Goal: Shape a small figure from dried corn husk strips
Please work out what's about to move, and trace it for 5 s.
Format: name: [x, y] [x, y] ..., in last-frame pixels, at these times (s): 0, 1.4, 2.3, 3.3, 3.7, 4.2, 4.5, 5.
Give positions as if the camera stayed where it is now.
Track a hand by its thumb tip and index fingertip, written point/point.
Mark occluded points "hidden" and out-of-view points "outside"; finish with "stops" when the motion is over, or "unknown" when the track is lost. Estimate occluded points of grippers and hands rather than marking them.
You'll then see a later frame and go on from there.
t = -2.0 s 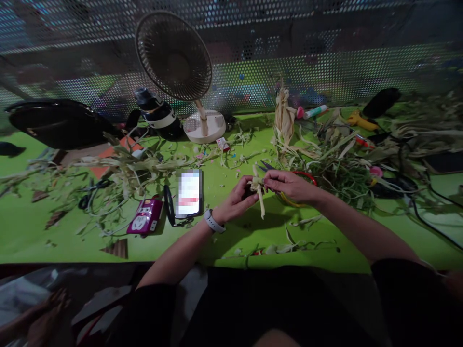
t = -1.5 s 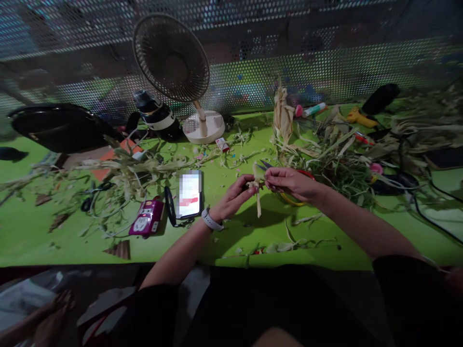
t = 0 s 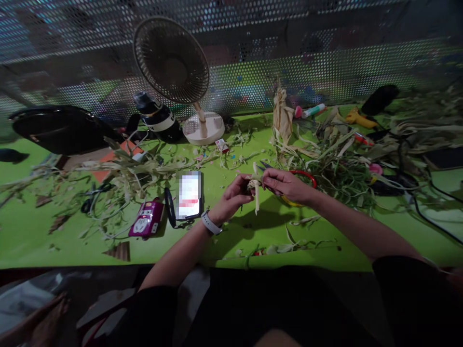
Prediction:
left hand: [256, 197]/[252, 182] [253, 188]/[260, 180] [252, 182]/[249, 182] [257, 189]/[254, 190] [260, 193]/[256, 193] [253, 183]/[250, 186] [256, 185]/[252, 186] [256, 188]/[252, 183]
right hand: [262, 180]/[265, 187] [263, 184]/[266, 191] [258, 187]/[262, 184] [258, 184]/[260, 187] [257, 182]/[263, 187] [256, 190]/[255, 183] [261, 186]/[257, 184] [264, 188]/[256, 190]

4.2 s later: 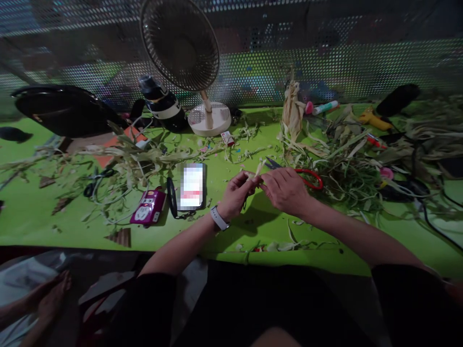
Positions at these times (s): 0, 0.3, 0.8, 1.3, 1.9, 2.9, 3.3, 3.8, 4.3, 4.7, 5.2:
left hand: [259, 179]/[255, 182] [261, 181]/[257, 181] [262, 184]/[257, 178] [261, 183]/[253, 180] [262, 185]/[253, 183] [271, 190]/[261, 190] [258, 178]/[252, 177] [259, 180]/[253, 178] [254, 175]/[254, 176] [261, 184]/[255, 177] [259, 180]/[253, 181]
right hand: [261, 186]/[260, 179] [267, 183]/[262, 180] [269, 184]/[261, 186] [266, 182]/[261, 182] [266, 182]/[265, 184] [263, 183]/[264, 185] [272, 170]/[272, 167] [263, 181]/[263, 182] [265, 180]/[267, 184] [265, 183]/[268, 185] [261, 186]/[261, 190]

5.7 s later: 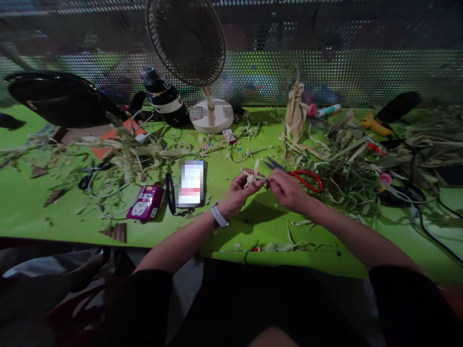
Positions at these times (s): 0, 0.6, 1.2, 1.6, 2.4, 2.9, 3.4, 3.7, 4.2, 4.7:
small corn husk figure: [254, 178] [261, 180] [262, 179] [262, 178] [262, 183] stops
left hand: [262, 184]/[257, 178] [259, 183]/[257, 177] [265, 191]/[265, 174] [265, 184]/[265, 177] [268, 187]/[262, 194] [266, 187]/[261, 193] [266, 188]/[264, 192] [261, 183]/[264, 177] [269, 197]/[266, 175] [269, 194]/[265, 182]

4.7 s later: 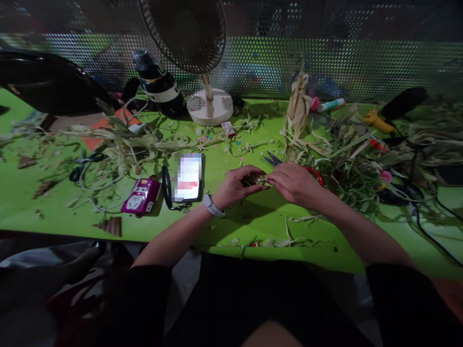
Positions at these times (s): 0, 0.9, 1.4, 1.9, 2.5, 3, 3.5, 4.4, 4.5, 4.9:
small corn husk figure: [259, 180] [256, 167] [254, 168] [267, 169] [267, 168] [261, 164] [263, 166] [266, 168] stops
left hand: [268, 190]/[265, 178] [262, 173]/[265, 174] [259, 170]/[262, 170] [268, 177]/[267, 182] [269, 179]/[270, 189] [262, 171]/[262, 181] [264, 178]/[260, 187] [263, 180]/[255, 193] [263, 180]/[253, 194] [266, 180]/[260, 191]
right hand: [269, 182]/[268, 182] [264, 176]/[261, 178] [267, 174]/[269, 171] [266, 169]/[270, 169] [271, 179]/[263, 160] [266, 173]/[271, 172] [266, 174]/[266, 179] [263, 177]/[268, 175] [264, 175]/[268, 177] [265, 172]/[267, 171]

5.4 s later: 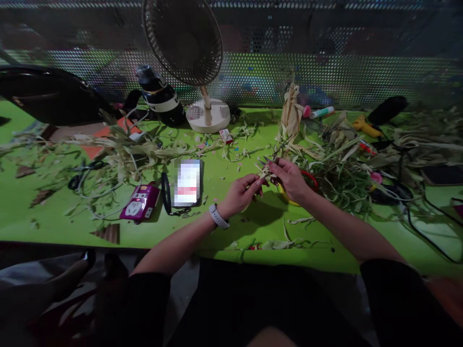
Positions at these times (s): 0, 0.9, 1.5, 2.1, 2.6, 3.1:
small corn husk figure: [265, 173] [259, 165] [259, 165] [247, 155] [221, 141] [232, 150]
left hand: [266, 181]/[265, 188] [256, 173]/[256, 178] [258, 175]/[260, 181] [247, 167]/[250, 171] [221, 154]/[225, 156] [233, 163]/[236, 166]
right hand: [268, 164]/[270, 172] [259, 176]/[264, 162] [268, 168]/[270, 158] [273, 159]/[275, 164] [301, 132]/[305, 138] [297, 168]/[303, 166]

